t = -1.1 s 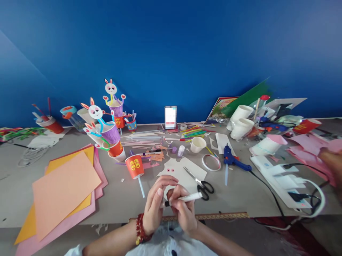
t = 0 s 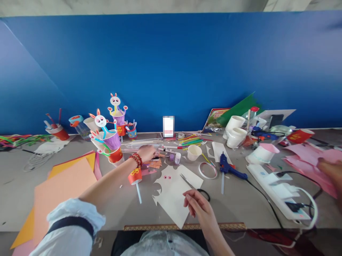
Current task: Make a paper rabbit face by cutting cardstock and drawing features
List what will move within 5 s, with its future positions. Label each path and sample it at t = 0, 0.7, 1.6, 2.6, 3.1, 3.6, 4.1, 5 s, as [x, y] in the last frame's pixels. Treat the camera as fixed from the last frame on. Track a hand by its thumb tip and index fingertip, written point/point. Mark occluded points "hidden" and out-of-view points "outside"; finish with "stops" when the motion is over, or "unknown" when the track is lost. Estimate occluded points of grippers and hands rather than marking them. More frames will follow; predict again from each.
black pen with clear barrel: hidden [151, 151] [172, 194] [182, 192] [186, 199] [254, 187] [179, 174] [178, 174]
left hand: [156, 154]/[154, 157] [150, 152]/[150, 150] [171, 192]/[169, 201] [164, 199]/[163, 211] [166, 199]/[163, 215] [150, 196]/[149, 202] [163, 195]/[163, 192] [166, 195]/[164, 191]
right hand: [186, 194]/[183, 197] [178, 197]/[177, 202] [174, 185]/[173, 194] [166, 190]/[169, 202] [166, 192]/[169, 207] [218, 189]/[216, 192] [171, 174]/[171, 174] [170, 173]/[171, 177]

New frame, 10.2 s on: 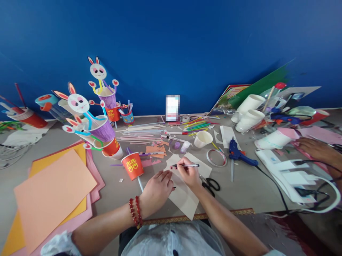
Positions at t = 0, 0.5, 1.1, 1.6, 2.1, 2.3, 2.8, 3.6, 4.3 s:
right hand: [178, 164]/[178, 167] [182, 163]/[182, 167] [184, 164]/[184, 169] stops

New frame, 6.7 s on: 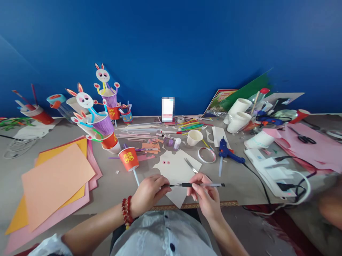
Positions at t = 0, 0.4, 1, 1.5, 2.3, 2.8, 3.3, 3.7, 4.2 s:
black pen with clear barrel: [200, 185] [196, 193] [198, 192] [188, 145] [186, 137] [186, 137] [186, 137] [186, 137] hidden
left hand: [169, 187]/[169, 187] [174, 193]/[174, 195] [179, 198]/[176, 188] [166, 200]/[172, 189] [175, 201]/[176, 185] [186, 199]/[189, 174] [175, 217]/[182, 214] [134, 167]/[141, 159] [139, 163]/[148, 157]
right hand: [192, 182]/[191, 185] [184, 189]/[183, 195] [188, 185]/[187, 189] [200, 157]/[189, 149] [185, 174]/[187, 182] [173, 196]/[174, 199] [160, 216]/[153, 187] [190, 177]/[183, 174] [173, 130]/[173, 128]

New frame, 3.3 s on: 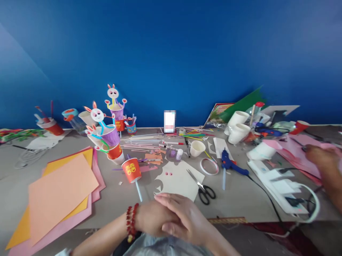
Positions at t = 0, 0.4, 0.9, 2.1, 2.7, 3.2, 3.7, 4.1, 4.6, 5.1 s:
black pen with clear barrel: [188, 148] [188, 148] hidden [189, 149] [184, 193] [182, 191] [193, 197] [188, 185] [184, 175] [185, 177]
white marker with red end: [174, 143] [174, 143] [174, 142] [162, 170] [174, 197] [171, 201] [170, 193] [138, 169] [175, 204] [177, 204]
left hand: [180, 232]/[187, 229] [139, 177]/[146, 169] [144, 173]/[152, 167] [157, 180]/[157, 184] [162, 183]/[171, 176] [161, 196]/[166, 194] [167, 200]/[166, 206] [145, 176]/[144, 188] [163, 194]/[165, 193] [164, 194]/[166, 193]
right hand: [165, 229]/[158, 198] [194, 188]/[187, 186] [176, 141]/[176, 139] [191, 157]/[191, 160] [194, 197]/[199, 203] [187, 185]/[185, 183] [176, 187]/[178, 203] unknown

